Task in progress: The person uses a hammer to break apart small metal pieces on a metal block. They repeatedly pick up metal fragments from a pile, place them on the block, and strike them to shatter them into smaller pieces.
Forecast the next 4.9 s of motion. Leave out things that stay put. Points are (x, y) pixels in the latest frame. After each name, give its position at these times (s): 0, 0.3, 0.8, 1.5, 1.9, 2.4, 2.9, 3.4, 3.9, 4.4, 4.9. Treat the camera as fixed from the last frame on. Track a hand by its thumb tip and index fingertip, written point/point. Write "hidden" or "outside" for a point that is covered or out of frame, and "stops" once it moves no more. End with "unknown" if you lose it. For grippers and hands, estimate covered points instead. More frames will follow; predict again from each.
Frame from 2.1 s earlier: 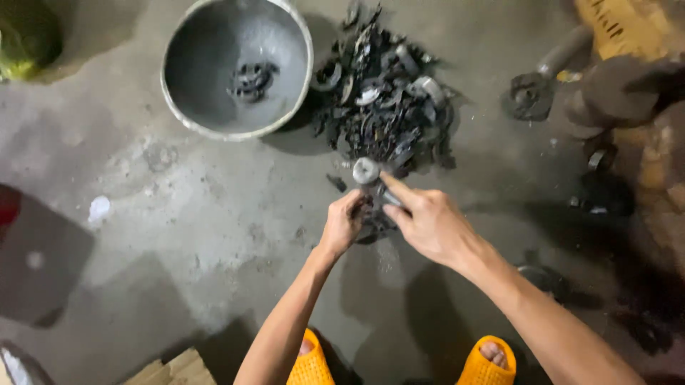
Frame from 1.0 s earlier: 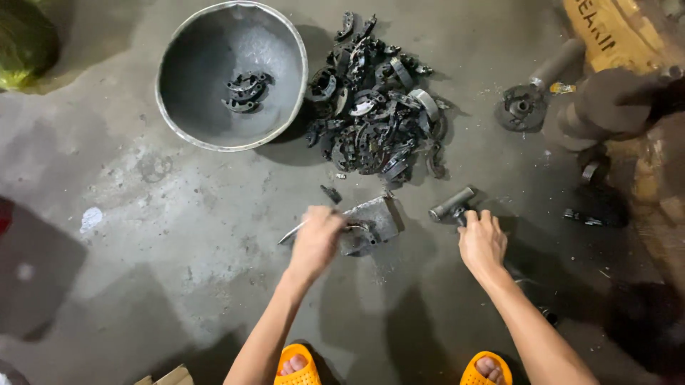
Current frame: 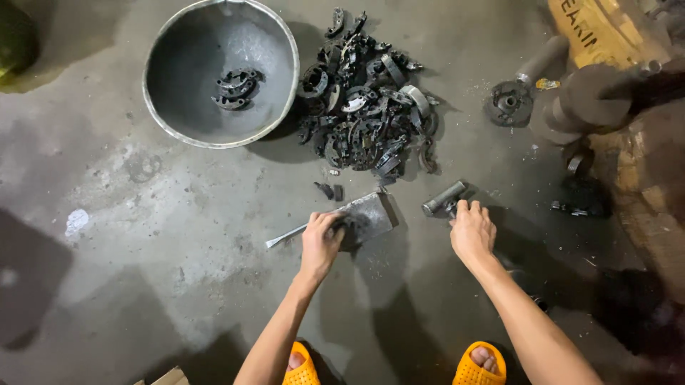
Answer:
T-shaped metal hammer: (456, 212) (457, 214) (453, 214) (460, 211) (460, 211) (460, 211) (460, 211) (460, 211) (460, 211) (459, 210) (462, 247)
thin steel chisel: (291, 233) (286, 236) (306, 209) (339, 218) (295, 237) (305, 218) (293, 227) (295, 225) (304, 200) (379, 216) (385, 222)
rectangular metal block: (365, 219) (365, 219) (365, 219) (365, 215) (340, 226) (333, 222) (326, 225) (328, 229) (336, 227) stops
curved metal clutch shoe: (349, 222) (354, 220) (354, 220) (353, 226) (312, 239) (370, 213) (348, 202) (351, 202) (354, 221) (361, 210) (361, 210)
left hand: (343, 233)/(343, 219) (319, 224)/(315, 206) (314, 211)/(307, 203) (340, 230)/(338, 218) (301, 244)/(298, 236) (329, 227)/(311, 213) (304, 237)/(293, 233) (301, 232)/(295, 225) (316, 205)/(307, 193) (380, 223)/(385, 221) (379, 231)/(389, 225)
right hand: (453, 223)/(462, 213) (453, 224)/(463, 214) (454, 229)/(462, 215) (386, 226)/(390, 209) (354, 264)/(357, 258) (370, 227)/(375, 218) (349, 236)/(349, 224) (356, 212)/(364, 195) (369, 226)/(367, 218) (457, 224)/(466, 214) (444, 258)/(447, 263)

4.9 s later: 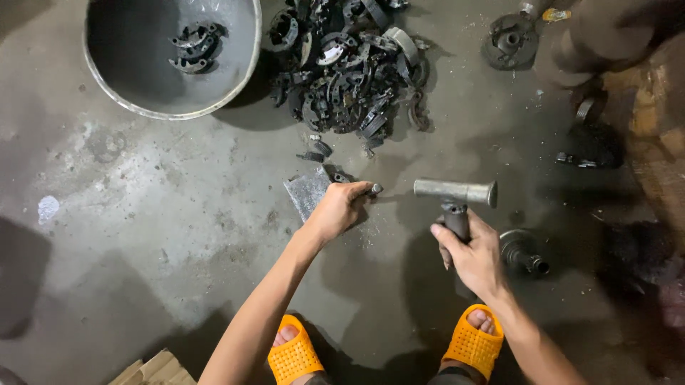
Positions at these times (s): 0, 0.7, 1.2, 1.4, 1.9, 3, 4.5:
T-shaped metal hammer: (456, 214) (438, 225) (429, 220) (427, 228) (437, 217) (416, 214) (408, 161)
thin steel chisel: (370, 191) (371, 194) (377, 200) (379, 200) (317, 167) (347, 161) (355, 156)
left hand: (365, 200)/(375, 194) (366, 202)/(375, 195) (363, 214)/(381, 203) (363, 217)/(379, 207) (330, 172)/(332, 165) (342, 167)/(351, 153) (350, 164)/(359, 156)
right hand: (436, 227)/(439, 233) (421, 240)/(427, 251) (418, 232)/(427, 233) (420, 237)/(429, 247) (427, 230)/(433, 241) (411, 231)/(416, 234) (401, 175)/(404, 154)

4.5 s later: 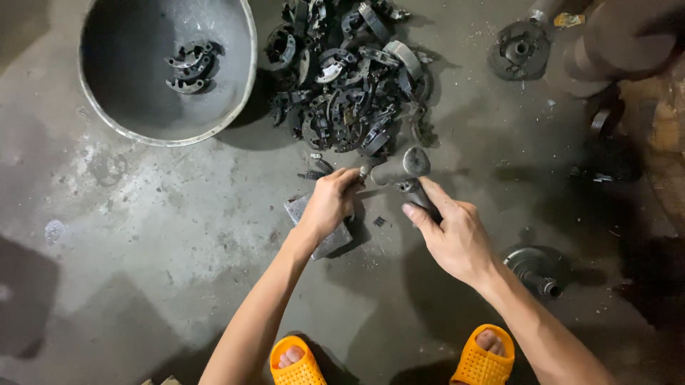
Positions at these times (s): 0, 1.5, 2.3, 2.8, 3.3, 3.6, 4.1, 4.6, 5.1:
T-shaped metal hammer: (415, 190) (464, 180) (480, 172) (480, 171) (482, 170) (483, 170) (485, 170) (485, 175) (450, 184)
thin steel chisel: (360, 176) (392, 261) (392, 261) (392, 261) (392, 261) (392, 261) (399, 259) (359, 208) (350, 169)
curved metal clutch shoe: hidden (346, 213) (316, 246) (336, 225) (345, 207) (342, 208) stops
left hand: (355, 188)/(364, 180) (339, 199)/(341, 195) (331, 240)/(313, 226) (355, 221)/(346, 214) (357, 218)/(352, 217) (362, 220)/(357, 186) (390, 244)/(391, 234) (368, 226)/(365, 220) (350, 181)/(357, 174)
right hand: (408, 205)/(411, 182) (463, 199)/(470, 179) (476, 184)/(491, 182) (478, 183)/(494, 178) (479, 182)/(498, 175) (479, 183)/(493, 179) (479, 184)/(495, 180) (483, 197)/(495, 186) (434, 199)/(440, 208)

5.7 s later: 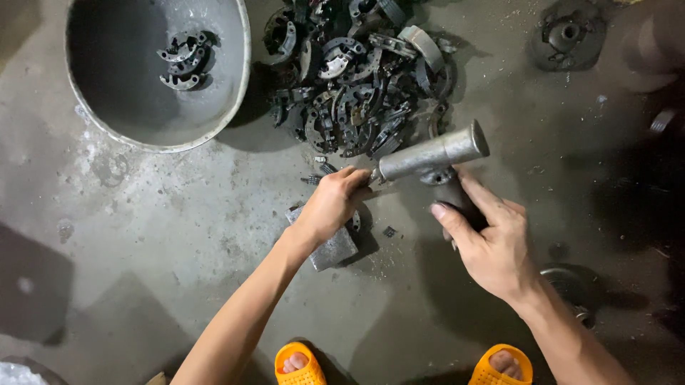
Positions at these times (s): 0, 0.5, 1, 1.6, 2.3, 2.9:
T-shaped metal hammer: (445, 184) (413, 174) (417, 153) (397, 177) (512, 178) (506, 185)
thin steel chisel: (371, 178) (363, 177) (360, 169) (357, 191) (389, 228) (389, 228)
curved metal clutch shoe: (354, 218) (354, 218) (354, 218) (354, 218) (285, 169) (222, 124)
left hand: (368, 192)/(372, 180) (368, 187)/(367, 183) (360, 193)/(362, 179) (355, 203)/(357, 193) (355, 222)/(359, 211) (247, 123)/(241, 132)
right hand: (438, 204)/(441, 174) (415, 195)/(417, 159) (413, 184)/(417, 142) (407, 200)/(404, 165) (509, 201)/(522, 174) (494, 191)/(517, 180)

